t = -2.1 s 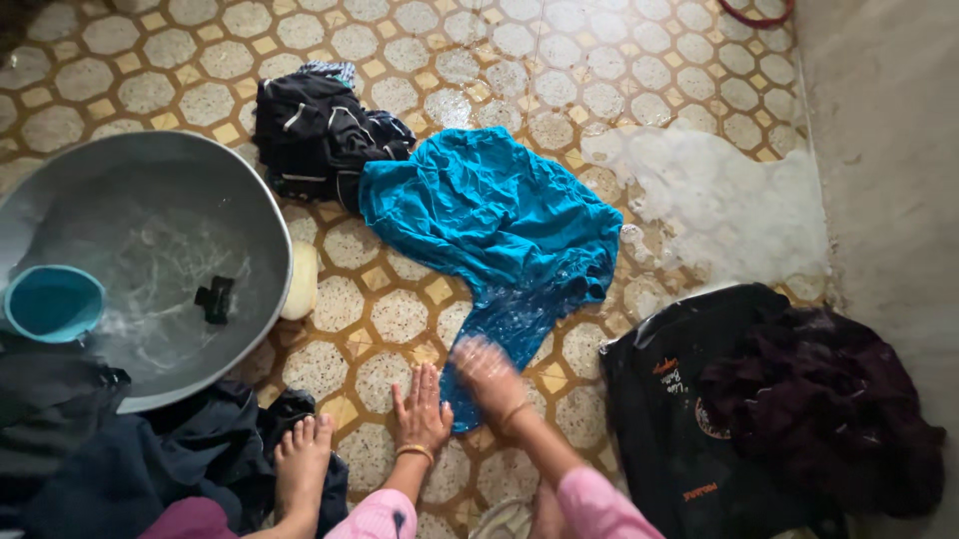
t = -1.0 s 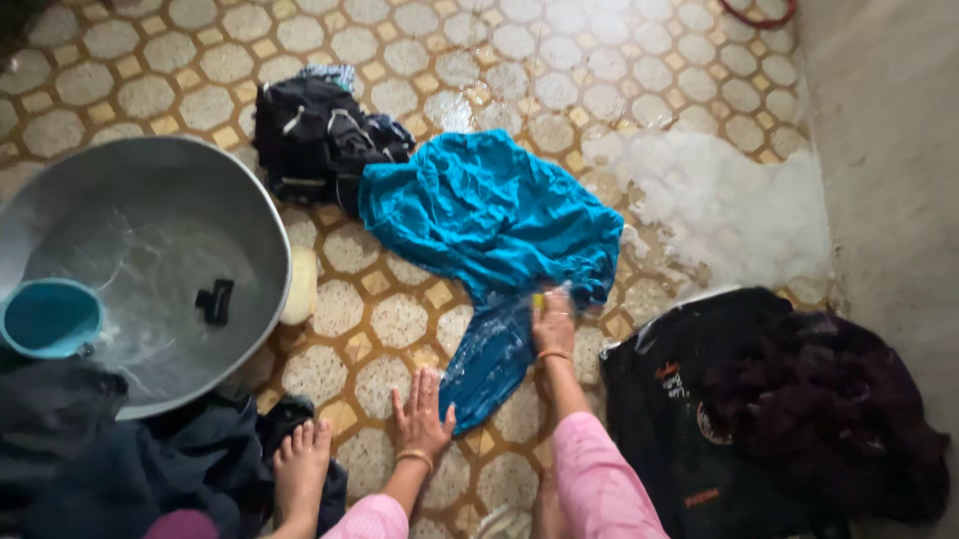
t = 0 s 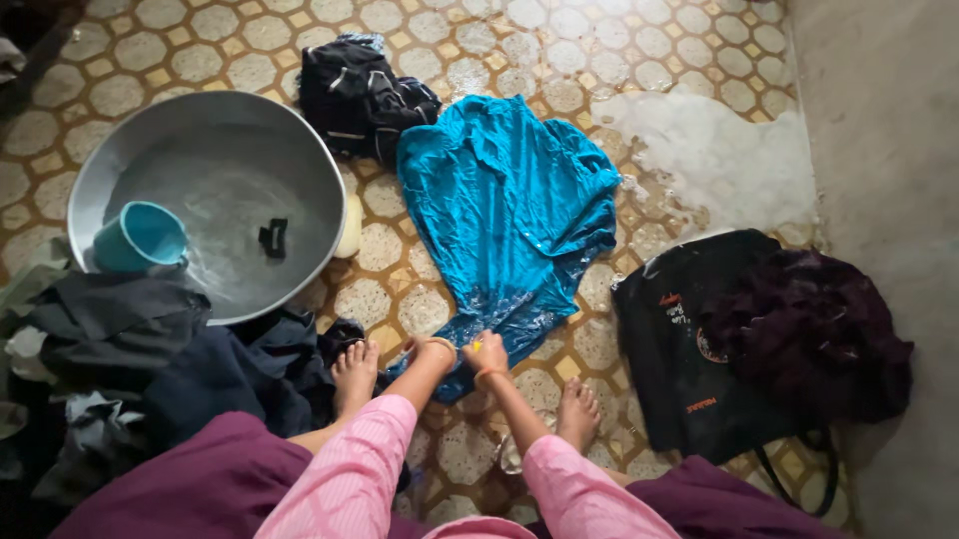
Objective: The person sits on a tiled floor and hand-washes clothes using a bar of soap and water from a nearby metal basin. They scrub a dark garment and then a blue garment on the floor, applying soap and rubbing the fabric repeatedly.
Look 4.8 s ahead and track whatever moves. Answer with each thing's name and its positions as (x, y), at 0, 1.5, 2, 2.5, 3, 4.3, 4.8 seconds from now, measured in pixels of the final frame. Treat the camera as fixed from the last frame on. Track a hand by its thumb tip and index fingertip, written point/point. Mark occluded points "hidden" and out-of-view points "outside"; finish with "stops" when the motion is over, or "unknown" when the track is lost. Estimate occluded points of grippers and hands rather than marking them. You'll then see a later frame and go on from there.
blue long-sleeved shirt: (502, 225) (479, 241) (480, 223) (490, 214) (487, 218) (483, 207) (487, 205)
yellow soap bar: (475, 347) (478, 315) (498, 315) (530, 300) (530, 300) hidden (491, 253)
left hand: (458, 368)/(445, 359) (274, 221)/(274, 237) (458, 262)/(456, 257) (464, 318)/(444, 290) (469, 319)/(447, 290) (465, 323)/(457, 322) (473, 325)/(462, 322)
right hand: (461, 346)/(476, 335) (470, 329)/(488, 305) (468, 299)/(468, 284) (455, 316)/(451, 290) (484, 312)/(481, 289) (449, 285)/(438, 264) (470, 276)/(466, 257)

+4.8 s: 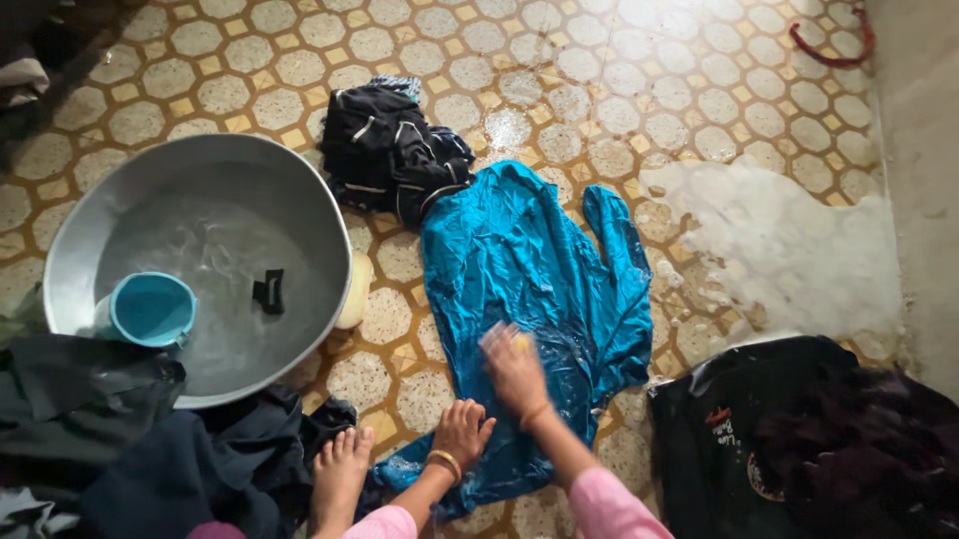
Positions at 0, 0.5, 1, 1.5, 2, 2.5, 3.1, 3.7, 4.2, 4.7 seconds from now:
blue long-sleeved shirt: (524, 314) (514, 347) (467, 397) (443, 412) (443, 412) (478, 353) (476, 349) (476, 360) (462, 342) (460, 342)
yellow soap bar: (520, 343) (535, 373) (552, 407) (570, 445) (520, 385) (534, 395) (550, 407) hidden hidden (601, 335)
left hand: (493, 421)/(480, 416) (489, 405)/(483, 400) (434, 333)/(434, 331) (265, 308)/(284, 316) (506, 381)/(492, 341) (481, 430)/(467, 386) (477, 428)/(466, 385) (552, 460)/(563, 452) (494, 421)/(479, 402) (492, 442)/(483, 441)
right hand: (494, 362)/(490, 340) (574, 366)/(574, 350) (465, 439)/(470, 433) (574, 403)/(566, 388) (521, 350)/(517, 339) (549, 354)/(554, 339) (503, 404)/(518, 378) (574, 388)/(586, 362) (598, 365)/(606, 361) (566, 341)/(570, 330)

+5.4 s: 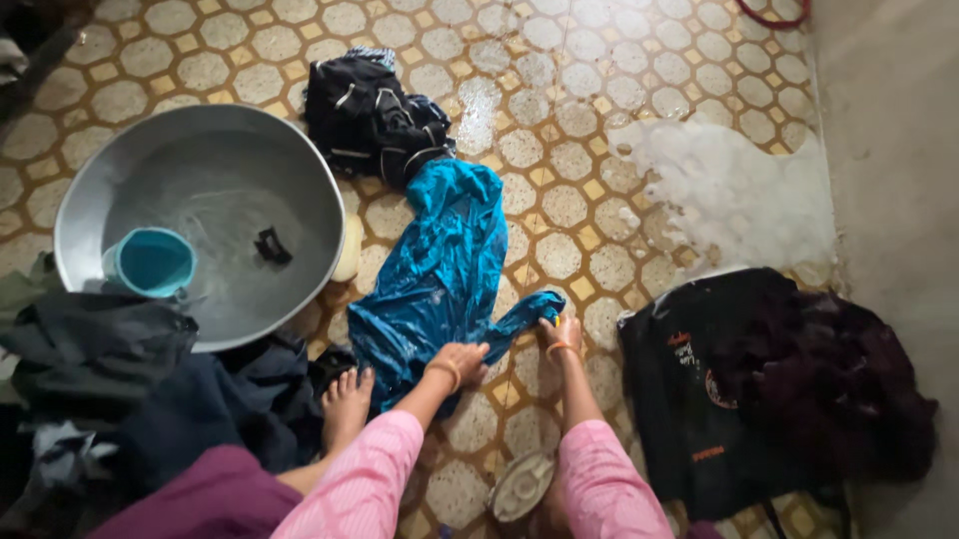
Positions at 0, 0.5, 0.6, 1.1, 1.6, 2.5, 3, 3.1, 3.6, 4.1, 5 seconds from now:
blue long-sleeved shirt: (432, 284) (442, 316) (446, 314) (453, 300) (455, 293) (451, 310) (436, 308) (434, 304) (439, 296) stops
yellow soap bar: (559, 320) (578, 339) (582, 343) (602, 362) (609, 365) (626, 370) (640, 323) (636, 325) (615, 338) (596, 350) (534, 330)
left hand: (485, 361)/(478, 355) (505, 392)/(493, 386) (506, 404)/(492, 395) (511, 367)/(529, 352) (513, 358)/(513, 347) (527, 351)/(517, 341) (498, 339)/(504, 329) (496, 360)/(501, 353) (488, 361)/(492, 360) (479, 327)/(473, 325) (520, 331)/(511, 326)
right hand: (538, 310)/(560, 305) (608, 317)/(613, 309) (616, 327)/(621, 319) (587, 359)/(597, 355) (595, 344)/(608, 340) (627, 323)/(627, 328) (630, 298)/(627, 302) (616, 308)/(611, 316) (576, 316)/(594, 306) (610, 315)/(597, 322) (556, 306)/(535, 300)

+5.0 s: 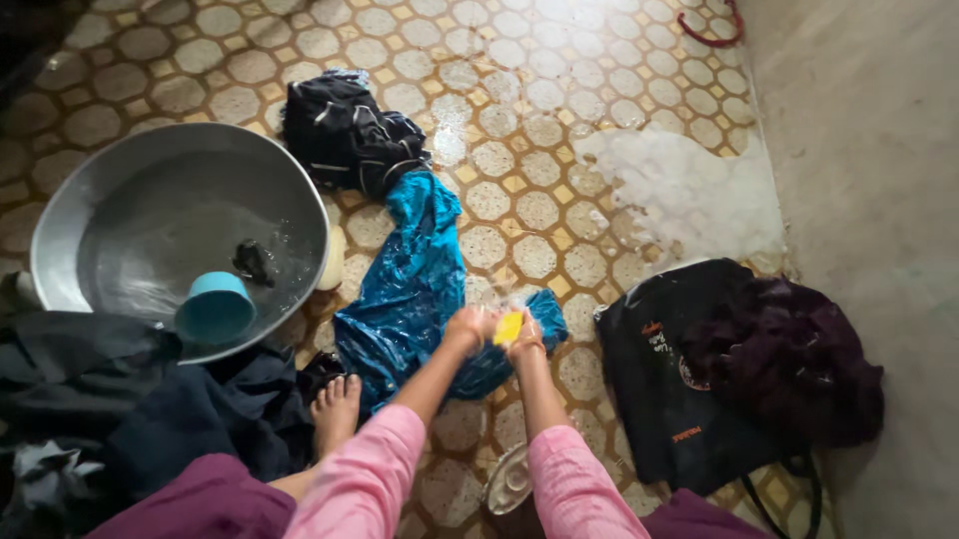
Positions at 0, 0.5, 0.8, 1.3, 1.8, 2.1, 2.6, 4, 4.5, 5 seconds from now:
blue long-sleeved shirt: (412, 299) (412, 295) (415, 288) (408, 296) (406, 294) (398, 300) (448, 313) (459, 344) (470, 342) (471, 347)
yellow soap bar: (508, 326) (558, 289) (552, 293) (544, 299) hidden hidden hidden hidden hidden hidden
left hand: (495, 329)/(485, 325) (473, 368)/(463, 330) (472, 373)/(463, 330) (473, 372)/(460, 329) (473, 370)/(461, 328) (460, 362)/(450, 322) (424, 380)/(421, 367) (411, 323)/(394, 295) (435, 291)/(425, 252) (432, 250)/(424, 231)
right hand: (526, 302)/(506, 298) (542, 302)/(548, 292) (498, 335)/(494, 321) (524, 305)/(532, 294) (517, 307)/(521, 296) (511, 352)/(508, 346) (574, 355)/(575, 357) (510, 326)/(535, 306) (521, 313)/(540, 285) (547, 271)/(560, 259)

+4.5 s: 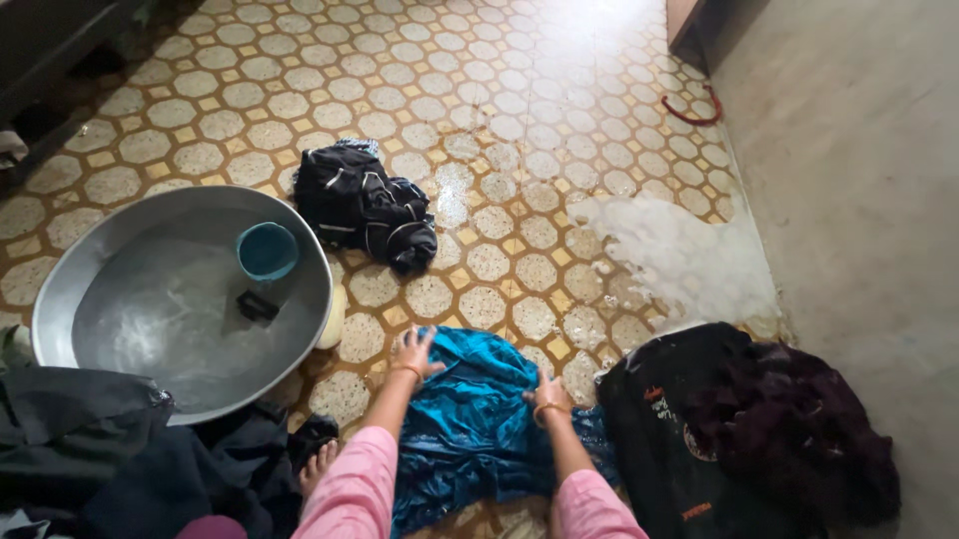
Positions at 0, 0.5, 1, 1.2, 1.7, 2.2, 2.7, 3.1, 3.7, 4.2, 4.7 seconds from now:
blue long-sleeved shirt: (472, 419) (474, 424) (459, 400) (459, 400) (459, 400) (465, 398) (470, 394) (475, 397) (468, 395) (467, 405) (493, 411)
yellow soap bar: hidden hidden (569, 419) (553, 419) (498, 381) hidden hidden hidden (417, 351) (428, 354) (439, 358)
left hand: (438, 365)/(428, 325) (436, 323)/(428, 304) (254, 317)/(256, 320) (225, 365)/(231, 375) (488, 351)/(492, 368) (433, 424)/(422, 393) (426, 419)/(412, 387) (434, 421)/(418, 404) (435, 427)/(423, 434) (438, 427)/(427, 437) (452, 409)/(443, 412)
right hand: (525, 388)/(543, 359) (551, 345)/(563, 333) (608, 400)/(569, 390) (591, 399)/(557, 382) (519, 347)/(495, 340) (469, 413)/(464, 396) (485, 405)/(476, 391) (418, 405)/(409, 385) (425, 361)/(420, 345) (462, 355)/(444, 343) (456, 367)/(441, 353)

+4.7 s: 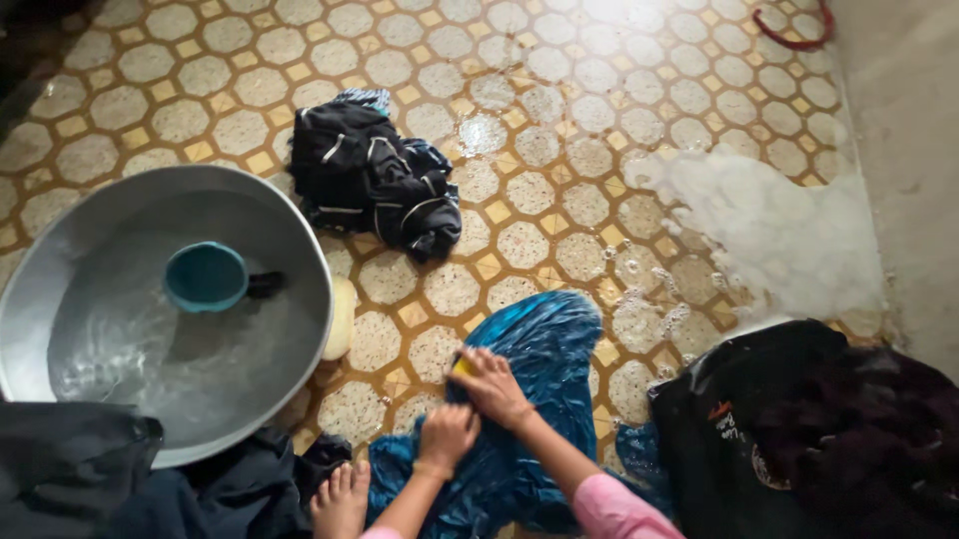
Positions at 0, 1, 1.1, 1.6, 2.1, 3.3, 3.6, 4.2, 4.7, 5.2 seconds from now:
blue long-sleeved shirt: (524, 419) (513, 429) (514, 424) (527, 441) (497, 457) (507, 462) (492, 471) (472, 460) (464, 493) (486, 501)
yellow soap bar: (465, 365) (522, 418) (581, 412) (751, 498) stops
left hand: (480, 412)/(469, 415) (485, 419)/(471, 427) (490, 423)/(473, 427) (453, 389)/(447, 383) (503, 371)/(489, 339) (481, 458)/(469, 426) (471, 449)/(462, 424) (499, 432)/(484, 395) (467, 445)/(461, 426) (497, 463)/(483, 428)
right hand: (484, 369)/(467, 354) (523, 420)/(523, 409) (575, 405)/(577, 400) (632, 419)/(630, 415) (510, 373)/(525, 348) (557, 471)/(613, 453) (527, 452)/(539, 434) (526, 424)/(568, 419) (463, 470)/(473, 432) (512, 469)/(512, 430)

